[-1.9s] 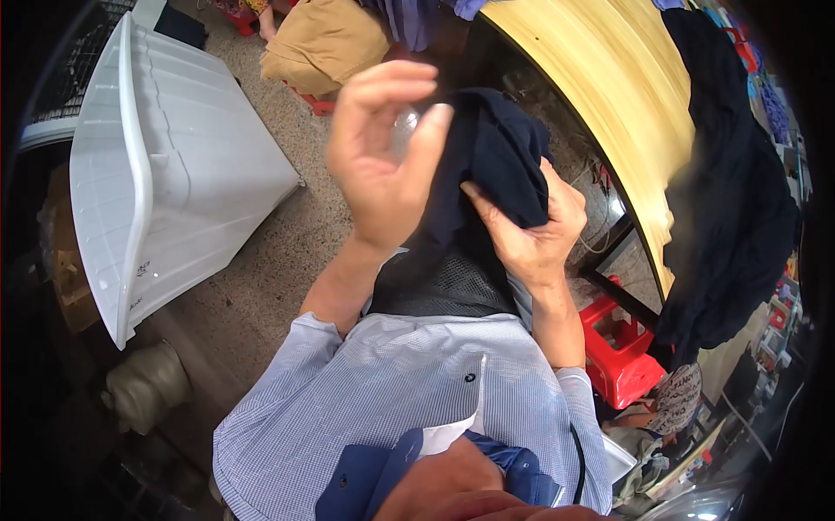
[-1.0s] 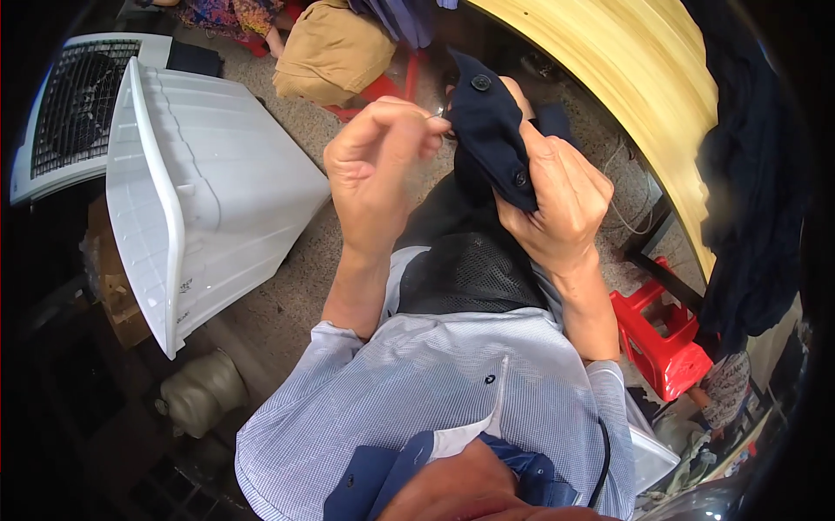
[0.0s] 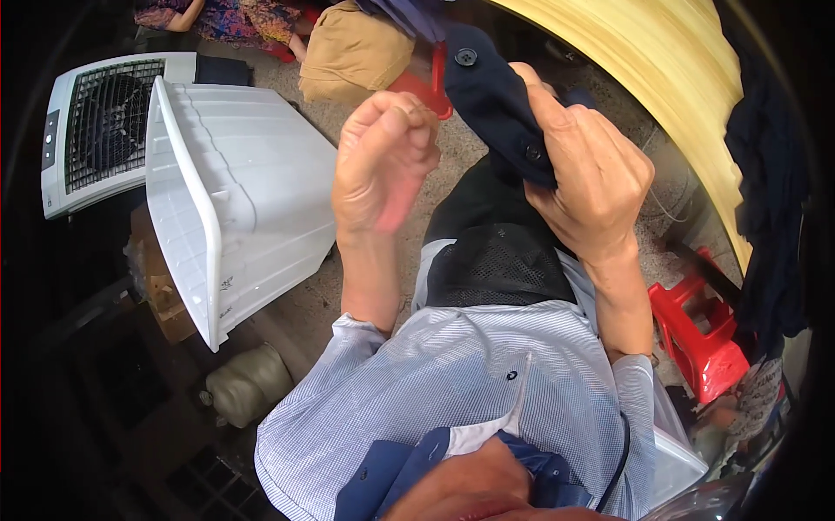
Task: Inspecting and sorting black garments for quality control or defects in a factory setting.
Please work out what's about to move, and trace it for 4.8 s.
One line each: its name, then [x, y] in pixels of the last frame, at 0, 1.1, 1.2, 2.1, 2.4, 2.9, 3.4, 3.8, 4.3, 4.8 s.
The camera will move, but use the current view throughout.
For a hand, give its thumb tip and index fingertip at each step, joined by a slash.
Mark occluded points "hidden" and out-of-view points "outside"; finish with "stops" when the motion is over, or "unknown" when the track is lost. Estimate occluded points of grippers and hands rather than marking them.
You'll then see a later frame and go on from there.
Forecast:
black buttoned garment: [502, 117] [709, 159] [744, 193] [738, 204] [743, 173] [769, 161] [773, 125] hidden hidden hidden
left hand: [386, 114]/[405, 120] [664, 39]/[672, 51] [693, 45]/[699, 68] [727, 89]/[744, 82] unknown
right hand: [545, 133]/[525, 84] [727, 173]/[760, 133] unknown

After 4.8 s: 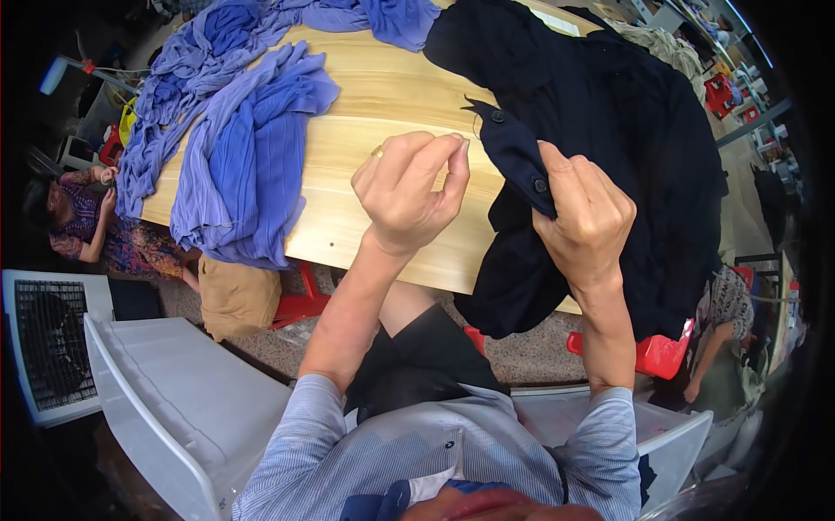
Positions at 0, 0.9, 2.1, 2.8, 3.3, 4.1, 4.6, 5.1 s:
black buttoned garment: [519, 215] [514, 215] [497, 226] [400, 367] [333, 430] [262, 387] [218, 402] [222, 383]
left hand: [457, 144]/[455, 139] [448, 134]/[447, 129] [388, 172]/[386, 168] [296, 315]/[253, 275] [254, 430]/[253, 426] [176, 401]/[174, 382] [152, 394]/[150, 386] [147, 373]/[147, 369]
right hand: [554, 182]/[547, 145] [552, 163]/[544, 132] [537, 168]/[519, 120] [417, 319]/[367, 316] [383, 395]/[380, 379] [232, 327]/[236, 315] [154, 370]/[153, 362] [137, 319]/[142, 317]

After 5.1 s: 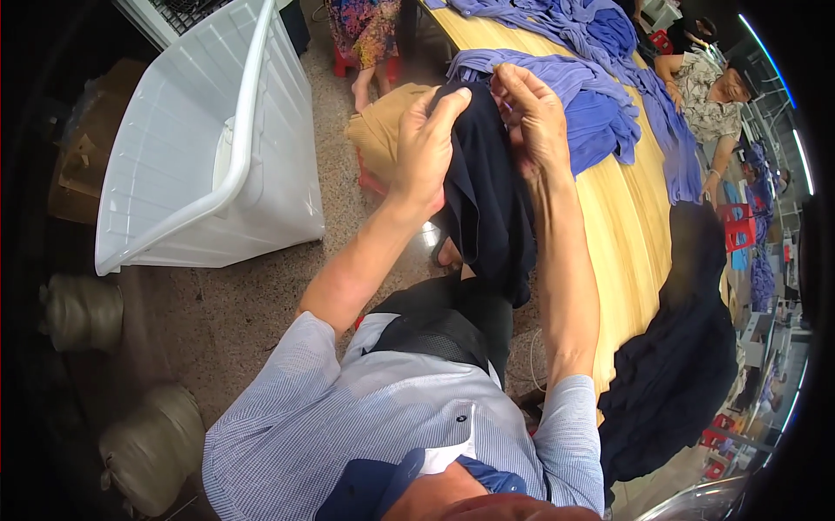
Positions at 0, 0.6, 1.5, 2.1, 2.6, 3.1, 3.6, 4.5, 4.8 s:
black buttoned garment: [488, 189] [500, 184] [542, 180] [613, 172] [543, 124] [505, 103] [525, 141] [613, 181] [589, 181]
left hand: [460, 89]/[474, 92] [486, 84]/[498, 82] [555, 80]/[564, 86] [660, 94]/[662, 104] [547, 39]/[554, 44] [500, 40]/[509, 43] [533, 68]/[539, 76] [681, 120]/[680, 129] [658, 118]/[656, 127]
right hand: [501, 68]/[493, 71] [500, 78]/[491, 73] [584, 82]/[585, 86] [681, 99]/[677, 104] [570, 36]/[573, 42] [525, 32]/[530, 40] [551, 62]/[551, 71] [696, 129]/[687, 135] [674, 135]/[668, 146]

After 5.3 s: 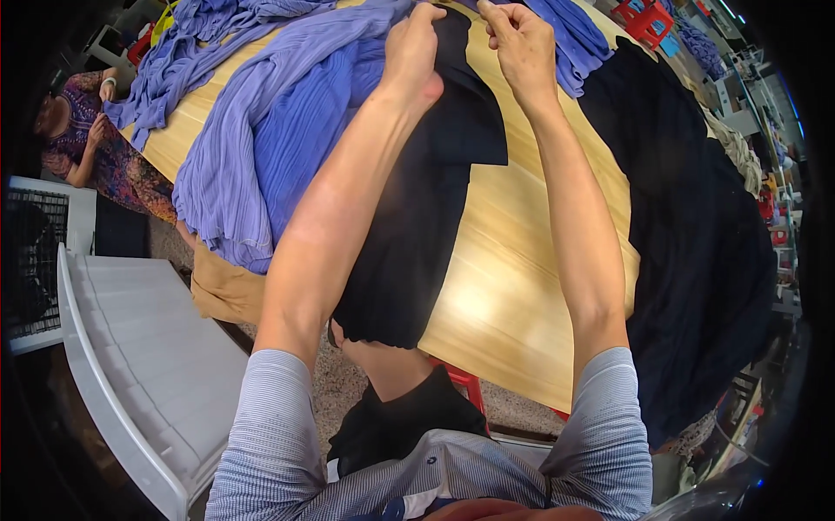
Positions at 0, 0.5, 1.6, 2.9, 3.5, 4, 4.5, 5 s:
black buttoned garment: [420, 195] [416, 195] [413, 203] hidden outside outside outside outside
left hand: [434, 10]/[445, 12] [431, 12]/[440, 16] [418, 22]/[451, 29] unknown
right hand: [484, 4]/[485, 24] [482, 4]/[486, 26] [523, 42]/[522, 68] unknown

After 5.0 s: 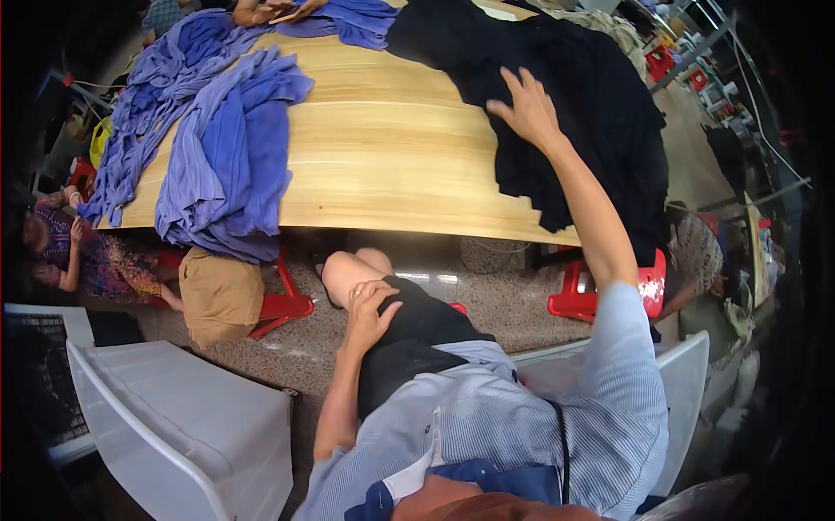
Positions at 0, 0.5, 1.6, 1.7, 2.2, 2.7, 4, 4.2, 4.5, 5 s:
black buttoned garment: [548, 130] [516, 111] [424, 198] [437, 199] [423, 218] [292, 194] [410, 212] [417, 214] [420, 219] [431, 206]
left hand: [400, 305]/[396, 292] [396, 311]/[388, 298] [370, 229]/[369, 225] [384, 210]/[385, 201] [370, 211]/[342, 191] [232, 184]/[159, 159] [390, 214]/[382, 199] [400, 214]/[396, 206] [409, 188]/[404, 170] [422, 185]/[399, 182]
right hand: [500, 100]/[513, 73] [489, 65]/[502, 68] [413, 255]/[419, 246] [456, 213]/[464, 194] [494, 106]/[480, 87] [485, 12]/[476, 1] [413, 181]/[418, 174] [433, 159]/[439, 154] [431, 129]/[435, 128] [399, 238]/[403, 223]

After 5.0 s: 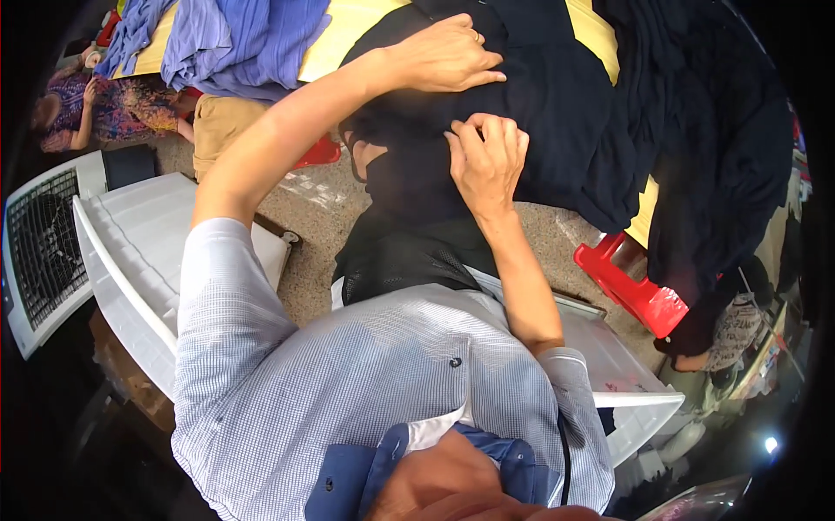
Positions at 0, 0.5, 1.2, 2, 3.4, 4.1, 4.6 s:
black buttoned garment: [502, 111] [505, 135] [291, 369] [397, 246] [398, 230] [387, 223] [392, 224]
right hand: [447, 133]/[459, 120] [425, 155]/[535, 87] [435, 312]/[430, 336] [504, 194]/[496, 173] [414, 202]/[406, 194] [409, 195]/[403, 192] [408, 192]/[405, 188]

